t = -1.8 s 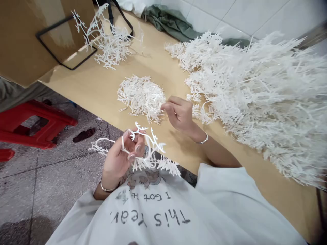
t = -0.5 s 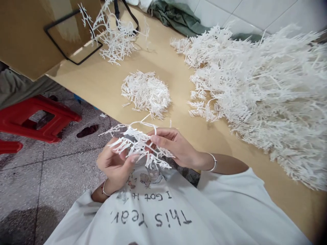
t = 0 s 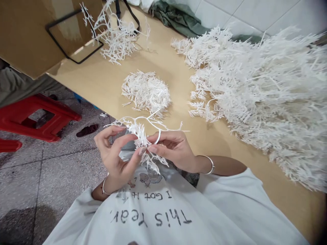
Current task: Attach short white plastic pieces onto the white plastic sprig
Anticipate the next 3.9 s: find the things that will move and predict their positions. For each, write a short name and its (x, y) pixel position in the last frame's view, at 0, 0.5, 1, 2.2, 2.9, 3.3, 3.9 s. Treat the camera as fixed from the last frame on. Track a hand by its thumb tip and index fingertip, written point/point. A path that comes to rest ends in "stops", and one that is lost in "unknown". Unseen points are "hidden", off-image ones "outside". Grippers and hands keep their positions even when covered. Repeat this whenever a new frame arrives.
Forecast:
white plastic sprig: (143, 140) (143, 154) (153, 157) (148, 152) (135, 148) (145, 137) (148, 165)
right hand: (150, 150)/(146, 143) (155, 174)/(152, 170) (147, 156)/(155, 149) (149, 131)/(153, 141) (155, 120)/(158, 127) (163, 99)/(161, 100) (153, 149)/(144, 145)

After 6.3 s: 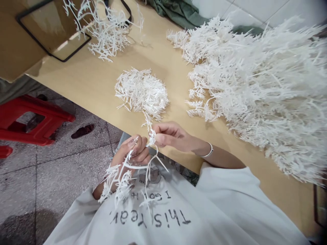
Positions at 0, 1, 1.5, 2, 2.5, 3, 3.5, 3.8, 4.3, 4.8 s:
white plastic sprig: (133, 171) (107, 191) (91, 201) (133, 152) (135, 141) (138, 148) (138, 150) (134, 145) (138, 152) (141, 157)
left hand: (137, 140)/(132, 155) (106, 165)/(98, 180) (83, 169)/(80, 185) (120, 138)/(121, 138) (125, 135)/(125, 134) (124, 133)/(125, 131) (123, 135)/(129, 139) (127, 139)/(113, 126) (135, 140)/(136, 142) (141, 150)/(141, 150)
right hand: (155, 136)/(162, 143) (147, 124)/(147, 97) (135, 116)/(132, 87) (135, 116)/(127, 112) (142, 138)/(141, 123) (140, 133)/(144, 145) (138, 136)/(141, 149) (139, 136)/(144, 142) (139, 141)/(139, 145) (141, 143)/(142, 147)

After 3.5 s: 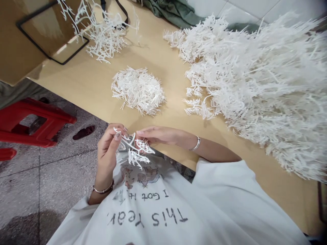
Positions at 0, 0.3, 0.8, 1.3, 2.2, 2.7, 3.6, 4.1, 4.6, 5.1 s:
white plastic sprig: (135, 148) (131, 143) (136, 150) (138, 155) (134, 152) (138, 151) (140, 152) (140, 152) (139, 162) (141, 162)
left hand: (120, 134)/(126, 138) (124, 138)/(110, 125) (133, 138)/(133, 141) (138, 148)/(139, 148) (132, 135)/(134, 143) (139, 139)/(140, 143) (138, 139)/(142, 144) (138, 137)/(141, 143) (142, 150)/(140, 150) (134, 151)/(134, 154)
right hand: (134, 134)/(138, 147) (136, 134)/(141, 140) (136, 139)/(136, 143) (138, 141)/(140, 145) (152, 98)/(159, 104) (140, 130)/(146, 130) (153, 95)/(168, 107) (140, 133)/(152, 137) (140, 143)/(149, 149) (150, 123)/(158, 136)

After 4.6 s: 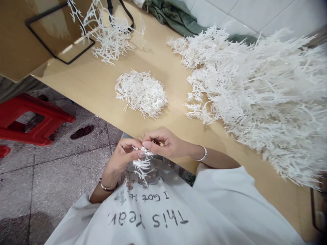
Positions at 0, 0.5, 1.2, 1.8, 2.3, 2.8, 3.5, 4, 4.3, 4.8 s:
white plastic sprig: (143, 164) (144, 163) (147, 154) (144, 153) (138, 152) (132, 144) (138, 145) (144, 146) (144, 146) (150, 143)
short white plastic piece: hidden hidden hidden hidden (167, 111) (159, 105) hidden hidden hidden hidden
left hand: (145, 152)/(143, 152) (138, 152)/(136, 156) (146, 136)/(146, 138) (143, 134)/(141, 139) (138, 128)/(135, 136) (131, 125)/(129, 128) (135, 128)/(134, 128) (138, 131)/(138, 130) (138, 129)/(139, 131) (134, 135)/(143, 138)
right hand: (144, 145)/(152, 151) (155, 126)/(162, 139) (156, 102)/(160, 107) (148, 132)/(150, 138) (166, 108)/(170, 120) (158, 110)/(161, 108) (151, 119)/(148, 119) (146, 131)/(143, 132) (143, 139)/(150, 138) (154, 127)/(161, 130)

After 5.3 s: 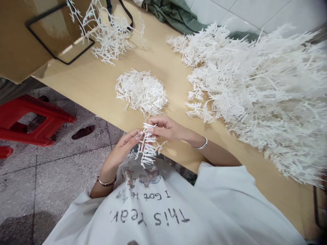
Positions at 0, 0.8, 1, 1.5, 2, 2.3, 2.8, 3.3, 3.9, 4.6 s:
white plastic sprig: (148, 146) (142, 156) (140, 155) (136, 165) (135, 164) (142, 146) (145, 141) (145, 146) (139, 156) (145, 144)
short white plastic piece: hidden (150, 131) (147, 133) (150, 141) (152, 121) hidden hidden hidden hidden hidden
left hand: (141, 135)/(147, 136) (143, 139)/(143, 147) (141, 137)/(140, 142) (145, 146)/(137, 155) (144, 140)/(138, 150) (135, 129)/(137, 135) (140, 132)/(141, 129) (141, 131)/(140, 136) (142, 131)/(141, 137) (147, 126)/(144, 135)
right hand: (147, 131)/(154, 134) (149, 136)/(150, 144) (148, 138)/(148, 145) (150, 144)/(165, 142) (153, 123)/(162, 130) (158, 102)/(159, 103) (161, 100)/(160, 103) (146, 136)/(155, 141) (155, 126)/(163, 134) (147, 138)/(156, 140)

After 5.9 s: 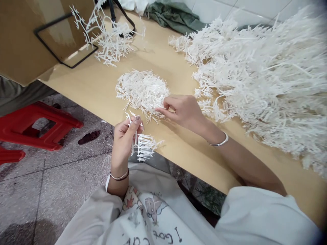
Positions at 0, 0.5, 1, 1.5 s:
left hand: (137, 118)/(140, 130) (141, 119)/(147, 128) (137, 121)/(142, 128) (144, 130)/(143, 142)
right hand: (156, 108)/(167, 111) (145, 135)/(156, 138) (146, 136)/(154, 141) (148, 129)/(153, 139)

